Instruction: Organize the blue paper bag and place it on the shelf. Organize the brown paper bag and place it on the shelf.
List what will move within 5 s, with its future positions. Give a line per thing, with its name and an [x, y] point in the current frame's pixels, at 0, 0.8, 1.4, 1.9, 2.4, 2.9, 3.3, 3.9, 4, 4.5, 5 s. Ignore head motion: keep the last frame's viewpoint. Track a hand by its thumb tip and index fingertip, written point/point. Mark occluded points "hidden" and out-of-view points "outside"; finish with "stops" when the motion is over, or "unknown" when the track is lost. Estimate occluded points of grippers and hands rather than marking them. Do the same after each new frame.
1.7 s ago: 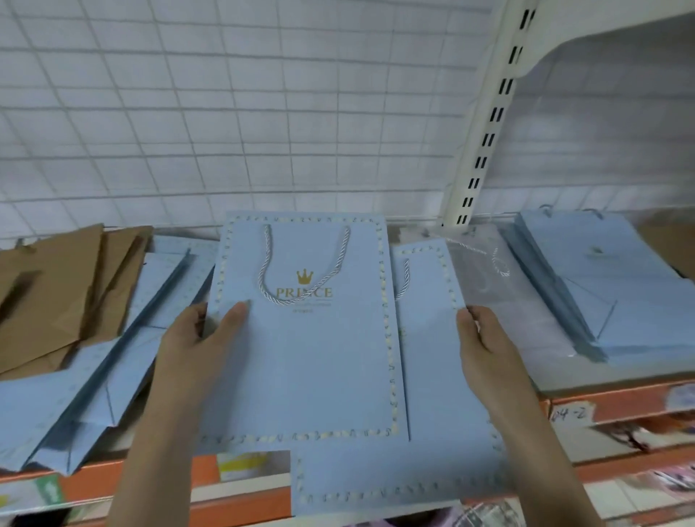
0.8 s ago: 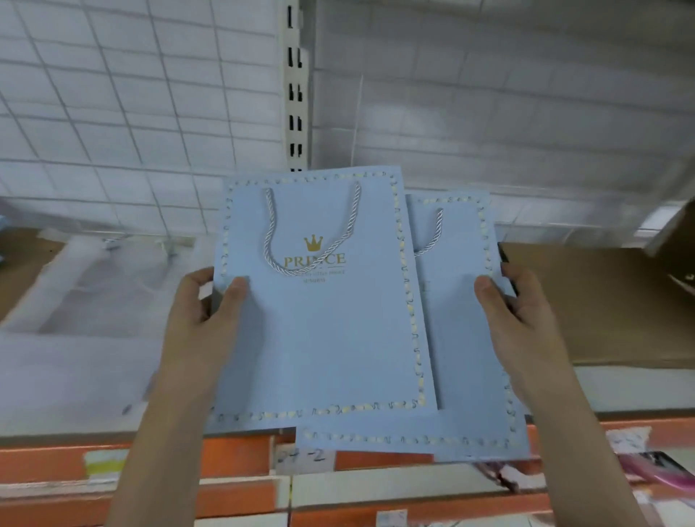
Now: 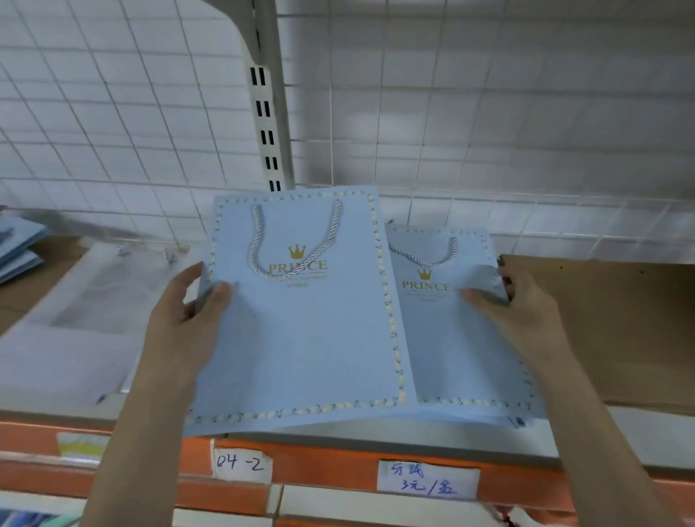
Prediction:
blue paper bag: [300, 308] [457, 308] outside stops
left hand: [225, 280]/[209, 257] [383, 298]/[360, 279] [93, 318]/[90, 315] outside outside outside outside outside outside outside outside
right hand: [462, 289]/[489, 271] [518, 317]/[516, 305] [255, 311]/[264, 302] outside/[3, 325] outside outside outside outside outside outside outside

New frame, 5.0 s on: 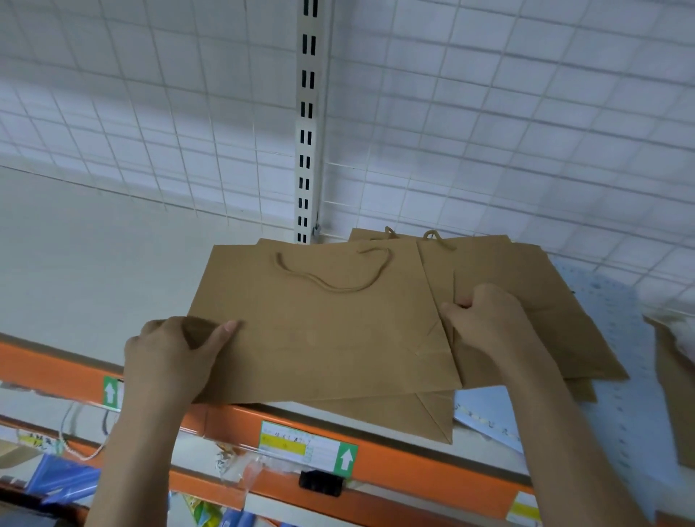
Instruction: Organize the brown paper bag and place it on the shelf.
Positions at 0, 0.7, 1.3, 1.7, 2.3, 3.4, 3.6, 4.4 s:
brown paper bag: [320, 323] [330, 315] [644, 362] outside outside outside outside outside
brown paper bag: [413, 407] [485, 351] outside outside outside outside outside outside
left hand: [232, 321]/[202, 330] [239, 310]/[200, 308] [523, 343]/[473, 338] outside/[668, 425] outside outside outside outside
right hand: [446, 302]/[466, 321] [462, 296]/[446, 269] outside outside outside outside outside outside

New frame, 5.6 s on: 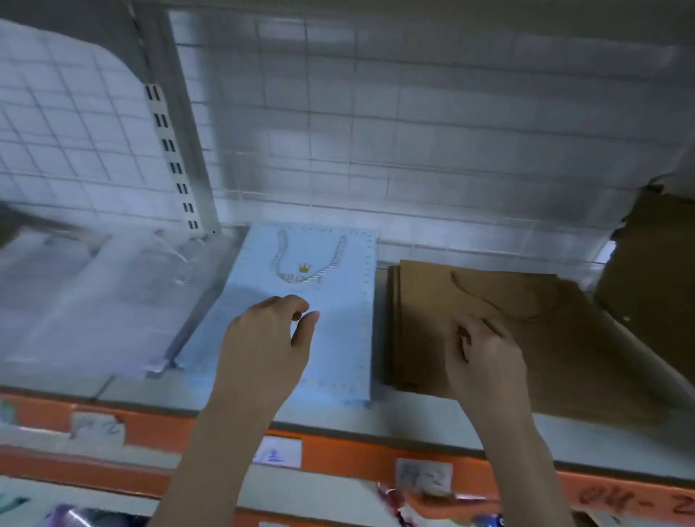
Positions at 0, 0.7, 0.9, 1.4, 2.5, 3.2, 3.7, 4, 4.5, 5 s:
brown paper bag: outside outside outside outside outside outside outside outside outside [4, 237]
left hand: [313, 312]/[306, 315] outside outside outside outside outside outside outside outside outside
right hand: [454, 336]/[453, 340] outside outside outside outside outside outside outside outside outside

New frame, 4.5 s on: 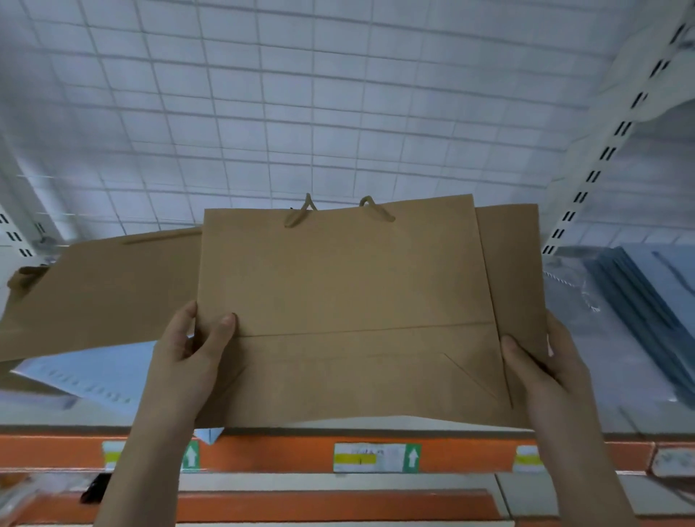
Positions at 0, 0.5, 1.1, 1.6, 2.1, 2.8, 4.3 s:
brown paper bag: [350, 313] [425, 291] outside outside outside outside outside
brown paper bag: [514, 293] [585, 283] outside outside outside outside hidden
left hand: [232, 312]/[230, 298] [309, 288]/[303, 305] [563, 314]/[553, 327] [623, 298]/[600, 302] outside outside outside
right hand: [504, 335]/[518, 296] [582, 320]/[596, 281] outside outside outside outside outside

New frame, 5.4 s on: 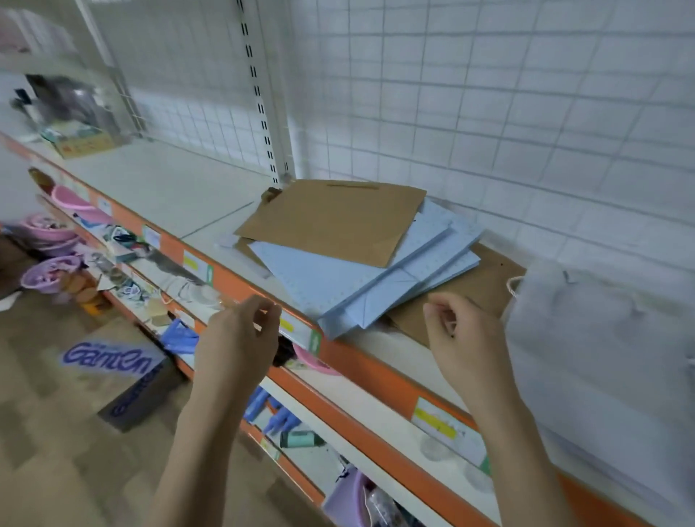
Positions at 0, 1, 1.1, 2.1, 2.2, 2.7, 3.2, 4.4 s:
brown paper bag: [335, 219] [356, 241] [351, 239] [327, 225] [334, 225] [437, 257] [565, 361] outside
blue paper bag: [331, 277] [331, 277] [331, 277] [326, 280] [340, 282] [474, 354] outside hidden
left hand: [274, 301]/[275, 303] [294, 220]/[269, 199] [287, 218]/[269, 203] [252, 204]/[249, 187] [256, 204]/[254, 189] [330, 234]/[328, 209] [445, 296]/[444, 269] outside
right hand: [431, 301]/[427, 296] [384, 260]/[391, 259] [382, 263]/[383, 266] [354, 269]/[358, 281] [370, 261]/[381, 272] [568, 334]/[572, 326] outside unknown

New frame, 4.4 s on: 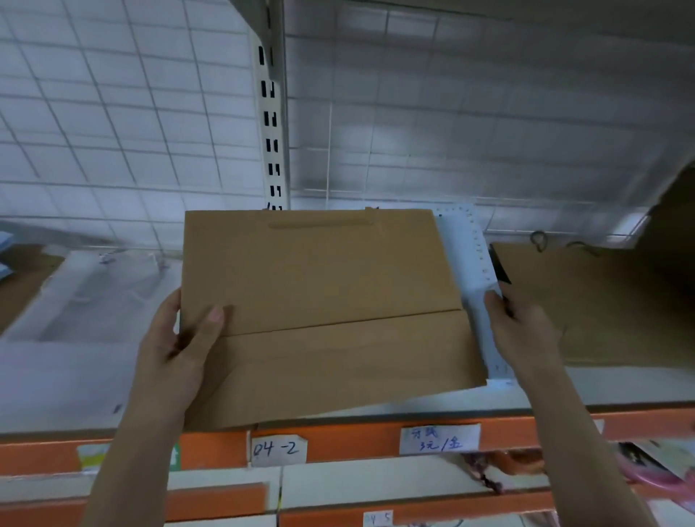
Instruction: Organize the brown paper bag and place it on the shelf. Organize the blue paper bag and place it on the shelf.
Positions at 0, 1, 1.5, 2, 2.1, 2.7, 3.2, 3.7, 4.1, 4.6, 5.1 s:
brown paper bag: [326, 310] [470, 290] [558, 297] [568, 305] [566, 301] [566, 301] hidden hidden hidden hidden hidden
blue paper bag: [472, 283] [436, 293] [436, 293] [436, 293] [436, 293] [436, 293] [436, 293] hidden hidden hidden hidden
blue paper bag: outside outside outside outside outside outside outside outside outside outside [9, 340]
left hand: [221, 305]/[212, 288] [425, 259]/[416, 243] [545, 274]/[521, 272] [544, 285]/[517, 284] [557, 281]/[538, 276] [303, 367]/[289, 358] outside outside outside outside outside
right hand: [493, 291]/[481, 303] [610, 282]/[608, 297] [675, 294]/[665, 293] [681, 301]/[670, 300] [668, 300]/[662, 301] [466, 315]/[463, 306] [117, 400]/[126, 365] outside outside outside outside

